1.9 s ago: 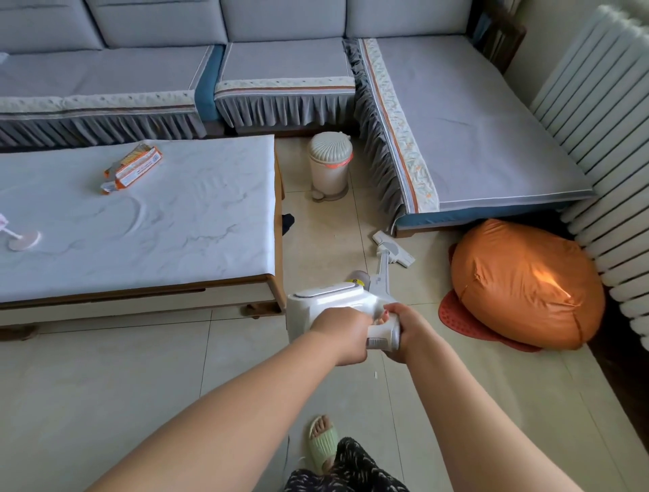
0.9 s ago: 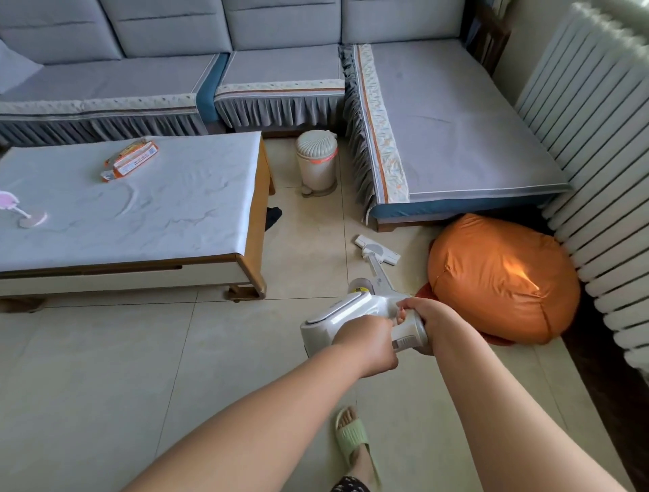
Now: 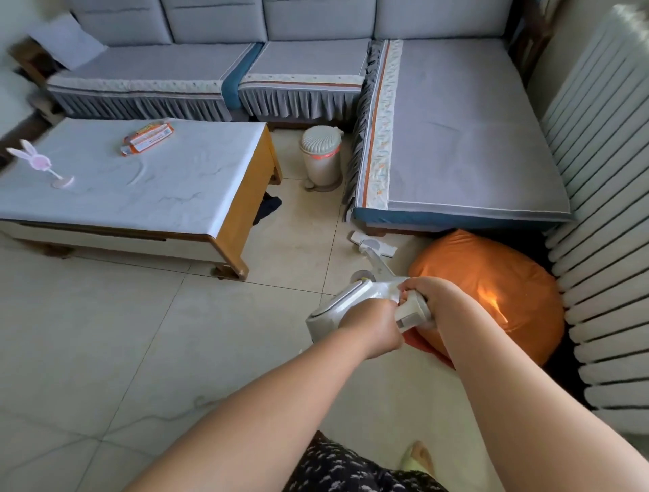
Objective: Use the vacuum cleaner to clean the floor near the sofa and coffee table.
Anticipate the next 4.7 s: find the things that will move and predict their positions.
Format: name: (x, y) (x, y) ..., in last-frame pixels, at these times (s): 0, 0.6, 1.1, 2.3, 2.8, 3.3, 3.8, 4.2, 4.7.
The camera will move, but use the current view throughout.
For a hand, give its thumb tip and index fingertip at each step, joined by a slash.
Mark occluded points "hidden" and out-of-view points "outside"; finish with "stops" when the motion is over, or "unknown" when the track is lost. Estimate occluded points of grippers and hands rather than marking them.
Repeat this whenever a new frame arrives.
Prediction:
white corded stick vacuum cleaner: (367, 294) (424, 285) (409, 409) outside outside outside outside outside (264, 406)
left hand: (392, 327)/(400, 316) (476, 320)/(475, 310) (445, 468)/(444, 448) outside outside outside outside outside (269, 467)/(275, 459)
right hand: (396, 292)/(405, 300) (456, 273)/(463, 280) (436, 405)/(443, 408) outside outside outside outside outside (303, 394)/(305, 398)

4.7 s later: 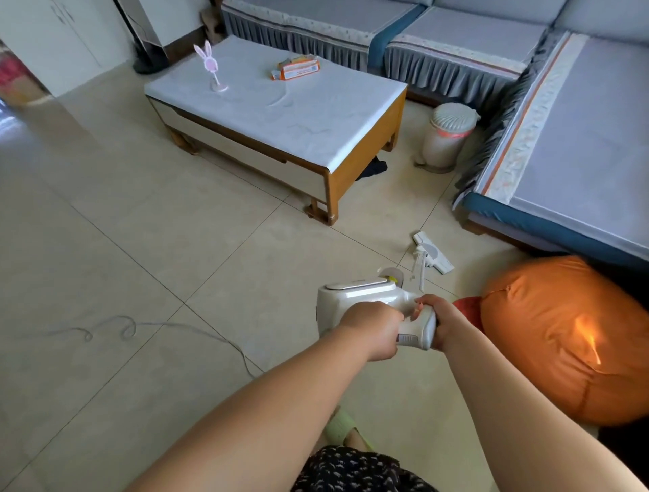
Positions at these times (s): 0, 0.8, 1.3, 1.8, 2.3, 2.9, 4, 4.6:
white corded stick vacuum cleaner: (386, 294) (338, 361) (238, 375) (282, 333) (349, 271) (237, 353) (246, 356) (344, 277)
left hand: (388, 334)/(393, 331) (344, 418)/(347, 409) (224, 436)/(237, 424) (274, 381)/(283, 374) (349, 307)/(355, 304) (224, 407)/(234, 398) (238, 411)/(245, 403) (349, 313)/(354, 309)
right hand: (414, 304)/(418, 306) (373, 360)/(377, 363) (282, 373)/(285, 377) (321, 337)/(323, 341) (379, 283)/(383, 282) (281, 354)/(281, 360) (290, 360)/(290, 364) (377, 286)/(381, 286)

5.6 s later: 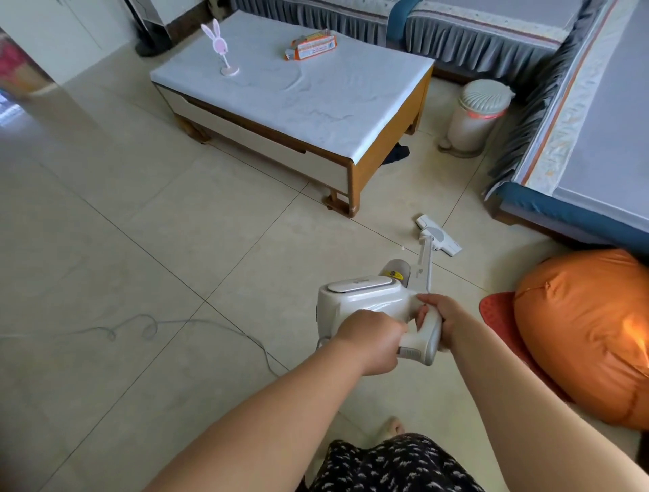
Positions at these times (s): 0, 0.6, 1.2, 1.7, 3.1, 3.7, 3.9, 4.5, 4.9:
white corded stick vacuum cleaner: (388, 294) (279, 356) (238, 372) (297, 354) (185, 357) (334, 289) (367, 276) (390, 215) (416, 192)
left hand: (386, 341)/(395, 336) (255, 417)/(269, 409) (206, 436)/(212, 434) (280, 417)/(291, 411) (150, 417)/(159, 411) (333, 332)/(341, 328) (367, 317)/(387, 303) (387, 242)/(396, 240) (415, 215)/(422, 214)
right hand: (415, 299)/(421, 306) (315, 357)/(318, 367) (278, 373)/(280, 381) (337, 358)/(341, 368) (231, 358)/(228, 368) (369, 294)/(360, 301) (396, 291)/(393, 293) (416, 233)/(415, 236) (441, 213)/(441, 215)

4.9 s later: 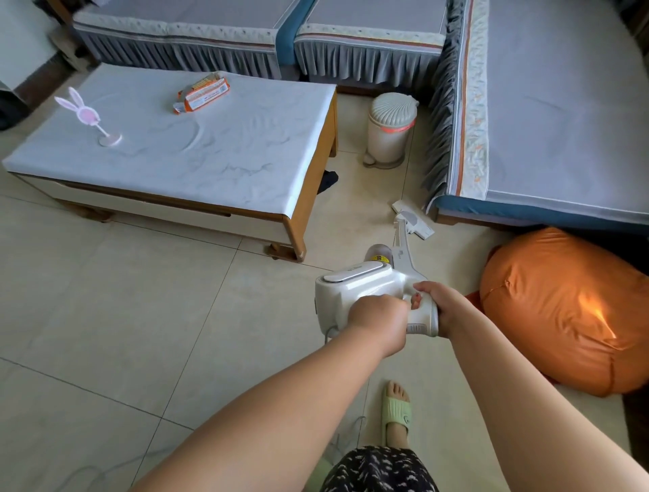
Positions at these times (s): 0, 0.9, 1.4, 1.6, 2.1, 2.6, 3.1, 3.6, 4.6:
white corded stick vacuum cleaner: (379, 278) (344, 283) (320, 305) (339, 285) (343, 248) (273, 293) (267, 292) (311, 243) (261, 294)
left hand: (391, 319)/(397, 313) (346, 323)/(353, 319) (319, 351)/(326, 347) (342, 330)/(349, 325) (344, 284)/(350, 283) (271, 337)/(279, 333) (271, 334)/(276, 328) (320, 277)/(325, 271) (258, 340)/(264, 335)
right hand: (412, 290)/(413, 292) (372, 294)/(376, 293) (352, 313)/(355, 312) (371, 296)/(375, 296) (372, 261)/(376, 259) (309, 304)/(311, 301) (304, 296)/(305, 294) (343, 250)/(342, 247) (298, 300)/(298, 299)

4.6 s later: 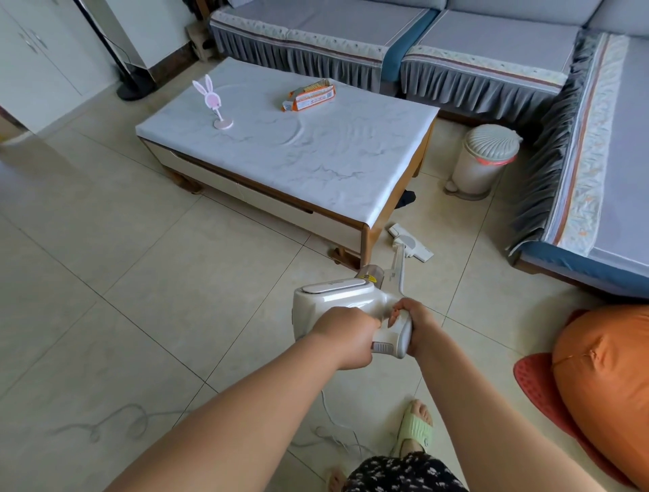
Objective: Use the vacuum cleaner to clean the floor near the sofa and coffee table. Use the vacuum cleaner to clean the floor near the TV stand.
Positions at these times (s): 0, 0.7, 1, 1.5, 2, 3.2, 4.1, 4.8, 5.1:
white corded stick vacuum cleaner: (365, 295) (418, 223) (443, 205) (453, 219) (407, 272) outside outside outside (75, 450)
left hand: (361, 339)/(367, 335) (418, 253)/(422, 248) (452, 231)/(456, 225) (457, 249)/(460, 245) (402, 314)/(406, 312) outside outside outside outside
right hand: (394, 310)/(397, 309) (438, 238)/(443, 235) (465, 217)/(470, 214) (470, 229)/(475, 229) (431, 283)/(435, 288) outside (60, 463)/(47, 480) (16, 482)/outside (125, 428)/(120, 435)

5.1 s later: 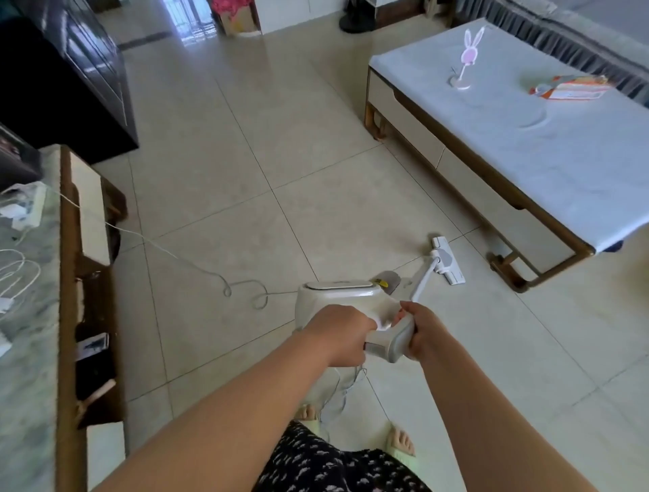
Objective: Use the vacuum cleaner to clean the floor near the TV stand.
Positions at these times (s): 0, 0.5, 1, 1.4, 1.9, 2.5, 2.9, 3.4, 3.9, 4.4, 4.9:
white corded stick vacuum cleaner: (372, 300) (410, 335) outside outside outside outside outside outside outside outside (307, 406)
left hand: (358, 342)/(371, 333) (410, 385)/(418, 381) outside outside outside outside outside outside outside outside (350, 397)/(321, 377)
right hand: (395, 306)/(397, 310) (431, 335)/(434, 338) outside outside outside outside (265, 477)/(274, 486) outside outside outside (312, 379)/(313, 380)

